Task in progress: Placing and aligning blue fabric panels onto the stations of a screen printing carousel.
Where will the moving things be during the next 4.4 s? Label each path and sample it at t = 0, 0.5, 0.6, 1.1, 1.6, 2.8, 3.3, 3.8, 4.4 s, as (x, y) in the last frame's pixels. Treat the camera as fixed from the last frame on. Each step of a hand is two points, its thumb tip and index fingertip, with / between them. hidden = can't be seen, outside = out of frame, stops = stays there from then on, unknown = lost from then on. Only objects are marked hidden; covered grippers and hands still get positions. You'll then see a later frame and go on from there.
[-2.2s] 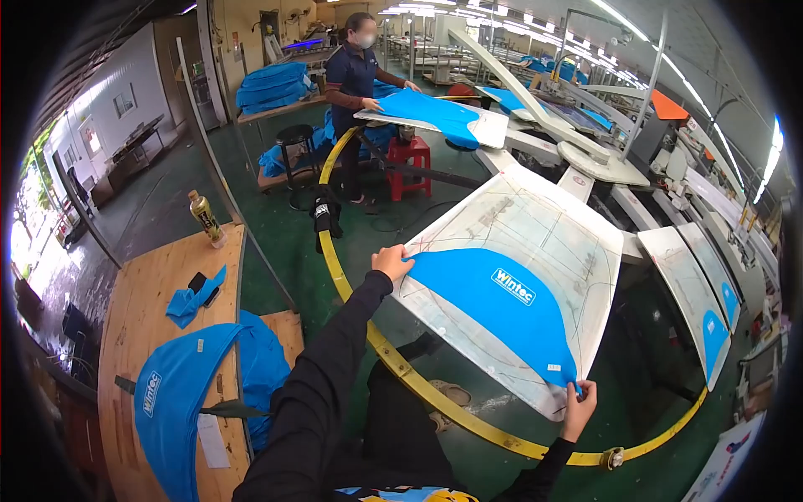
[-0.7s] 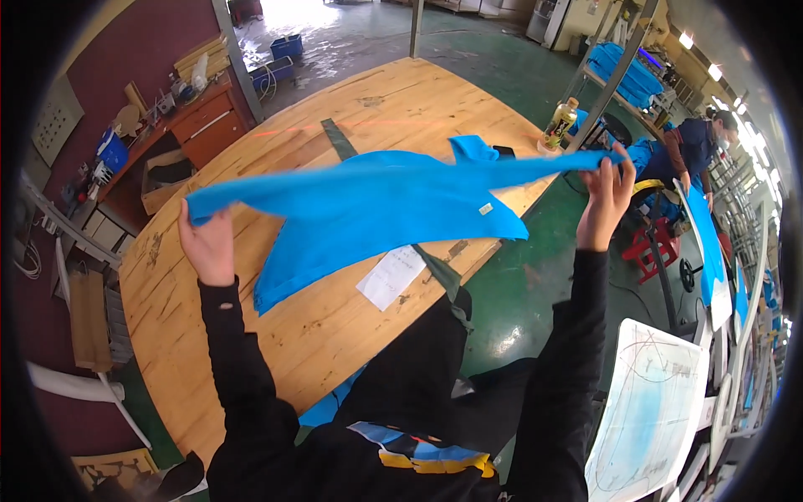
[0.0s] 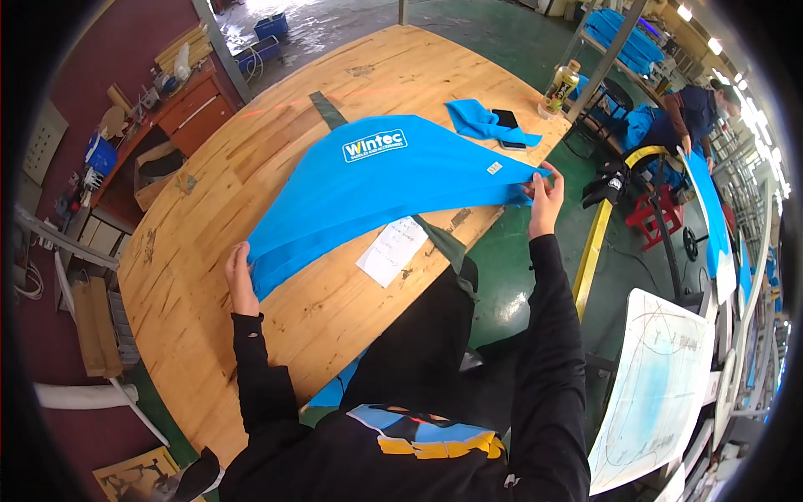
blue Wintec fabric panel: (673, 431) (673, 431) (673, 431) (673, 431) (673, 431) (673, 431) (673, 431) (667, 427) (686, 418)
left hand: (244, 245)/(252, 245) (245, 258)/(253, 266) (244, 261)/(249, 267) (283, 174)/(275, 171) (368, 153)/(375, 133) (389, 124)/(379, 115) (634, 307)/(649, 293) (646, 310)/(642, 294) (640, 403)/(638, 398)
right hand: (537, 176)/(543, 166) (534, 189)/(542, 180) (535, 190)/(545, 181) (490, 164)/(494, 153) (383, 151)/(389, 126) (581, 410)/(589, 406) (585, 485)/(590, 490) (593, 478)/(594, 482) (640, 430)/(641, 434)

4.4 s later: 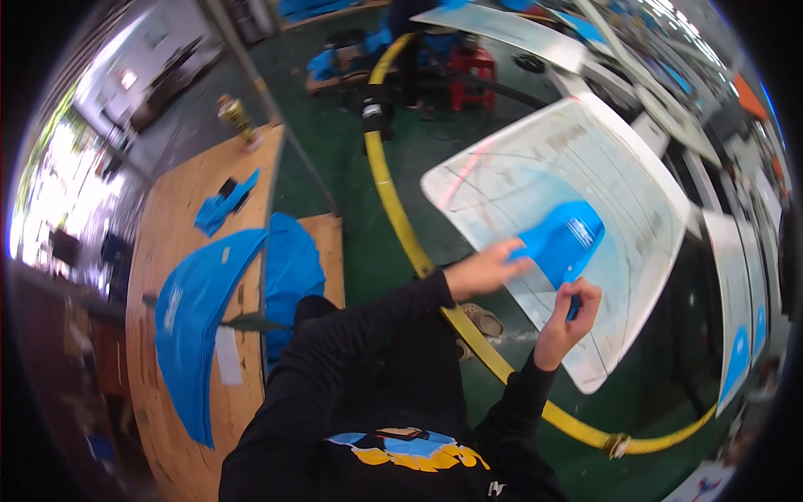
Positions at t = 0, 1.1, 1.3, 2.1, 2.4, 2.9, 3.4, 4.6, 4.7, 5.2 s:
blue Wintec fabric panel: (562, 245) (220, 393) (143, 325) (190, 320) (194, 317) (196, 307) stops
blue Wintec fabric panel: (735, 361) (735, 361) (735, 361) (735, 361) (735, 361) (735, 361) (735, 361) (735, 361) (735, 361) (550, 242)
left hand: (533, 262)/(534, 255) (160, 414)/(165, 406) (118, 424)/(119, 412) (185, 414)/(186, 415) (189, 420)/(185, 419) (198, 376)/(183, 365) (242, 256)/(220, 243) (548, 293)/(568, 263) (553, 285)/(564, 257) (473, 180)/(472, 167)
right hand: (562, 287)/(566, 291) (270, 201)/(269, 190) (184, 155)/(181, 143) (247, 211)/(248, 209) (260, 221)/(261, 218) (158, 344)/(153, 346) outside (642, 370)/(642, 359) (647, 373)/(651, 365) (604, 350)/(610, 352)

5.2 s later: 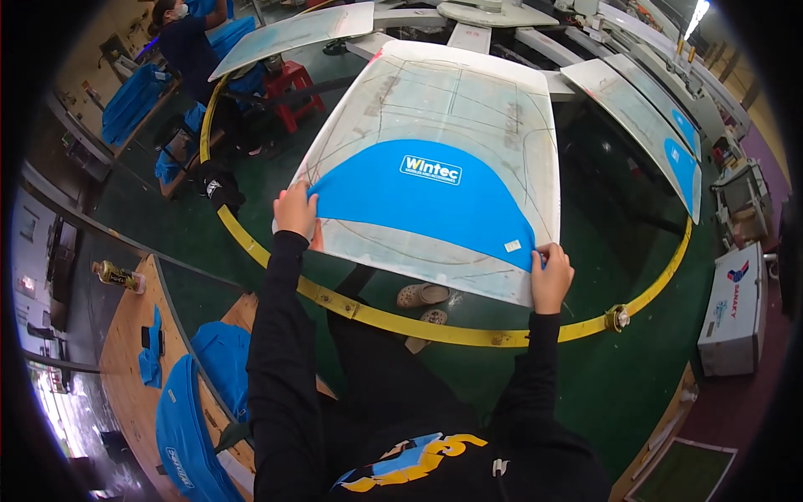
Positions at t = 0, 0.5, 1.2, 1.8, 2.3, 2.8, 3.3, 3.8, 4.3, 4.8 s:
blue Wintec fabric panel: (427, 195) (360, 244) outside (151, 469) (187, 469) (190, 470) (196, 463) (202, 463) (201, 471) (204, 472)
left hand: (314, 195)/(306, 184) (390, 222)/(387, 219) outside outside outside outside outside (197, 495)/(194, 499) stops
right hand: (535, 256)/(542, 253) (423, 223)/(440, 227) (305, 355)/(300, 342) (100, 355)/(101, 355) (157, 355)/(163, 352) (170, 354)/(176, 344) (174, 354)/(171, 346) (159, 440)/(159, 432) (163, 443)/(161, 440) (160, 445)/(157, 443)

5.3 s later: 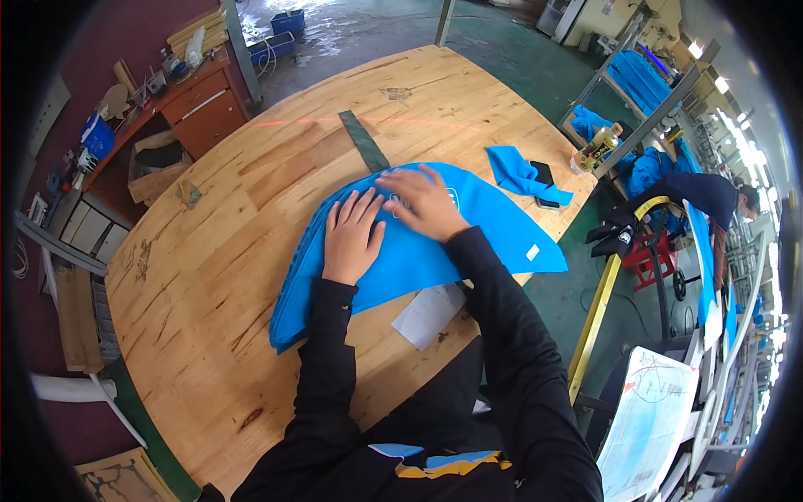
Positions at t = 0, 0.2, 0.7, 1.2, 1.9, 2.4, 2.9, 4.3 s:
left hand: (383, 223)/(382, 201) (378, 222)/(372, 194) (376, 220)/(369, 192) (367, 215)/(361, 187) outside unknown
right hand: (395, 203)/(390, 185) (393, 188)/(401, 161) (472, 229)/(474, 200) (555, 282)/(571, 269) (501, 380)/(504, 371) (504, 383)/(508, 373) (527, 419)/(531, 407) (623, 464)/(640, 459)

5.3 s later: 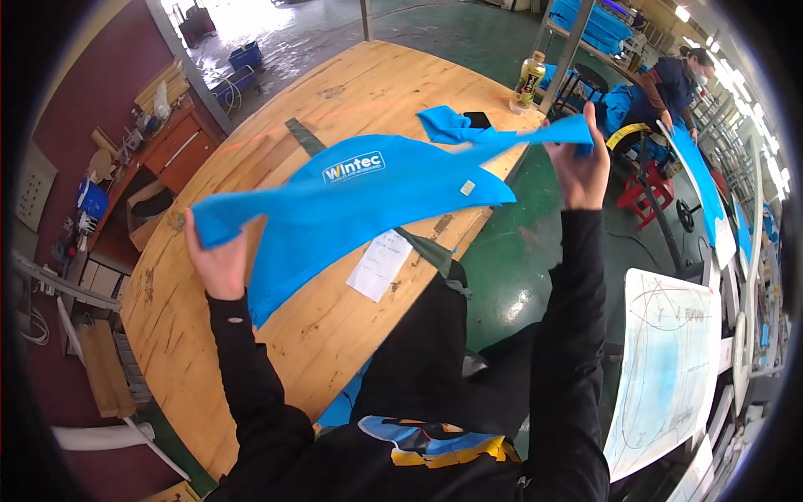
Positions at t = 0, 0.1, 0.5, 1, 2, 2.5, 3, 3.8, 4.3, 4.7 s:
blue Wintec fabric panel: (383, 182) (358, 137) (358, 189) (362, 196) (366, 188) stops
left hand: (193, 216)/(209, 209) (177, 214)/(191, 208) (240, 255)/(247, 253) (246, 268)/(250, 272) (314, 286)/(294, 253) (471, 330)/(481, 317) (450, 335)/(457, 317) (463, 334)/(483, 310) (608, 345)/(629, 331) (634, 301)/(644, 291)
right hand: (591, 129)/(586, 107) (570, 105)/(565, 87) (496, 164)/(493, 157) (497, 181)/(497, 174) (508, 240)/(523, 222) (488, 337)/(492, 329) (487, 335)/(491, 329) (528, 323)/(527, 312) (638, 432)/(651, 427) (612, 466)/(620, 469)

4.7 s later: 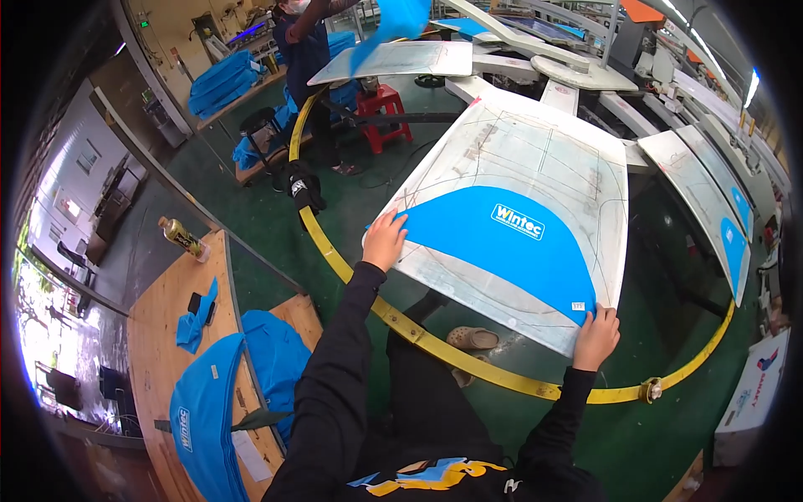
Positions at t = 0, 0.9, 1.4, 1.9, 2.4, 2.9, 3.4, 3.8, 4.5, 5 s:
blue Wintec fabric panel: (508, 241) (403, 356) (280, 475) (144, 477) (191, 442) (202, 433) (206, 426) (213, 424) stops
left hand: (407, 232)/(404, 214) (338, 348)/(357, 335) outside/(252, 500) outside outside outside outside (277, 467)/(271, 461) (405, 376)/(406, 362) (395, 371)/(381, 358)
right hand: (593, 314)/(603, 304) (368, 381)/(369, 370) (358, 351)/(355, 360) (172, 311)/(165, 306) (209, 335)/(216, 333) (219, 335)/(224, 327) (239, 324)/(240, 316) (376, 368)/(374, 360) (391, 373)/(388, 366) (379, 365)/(377, 358)

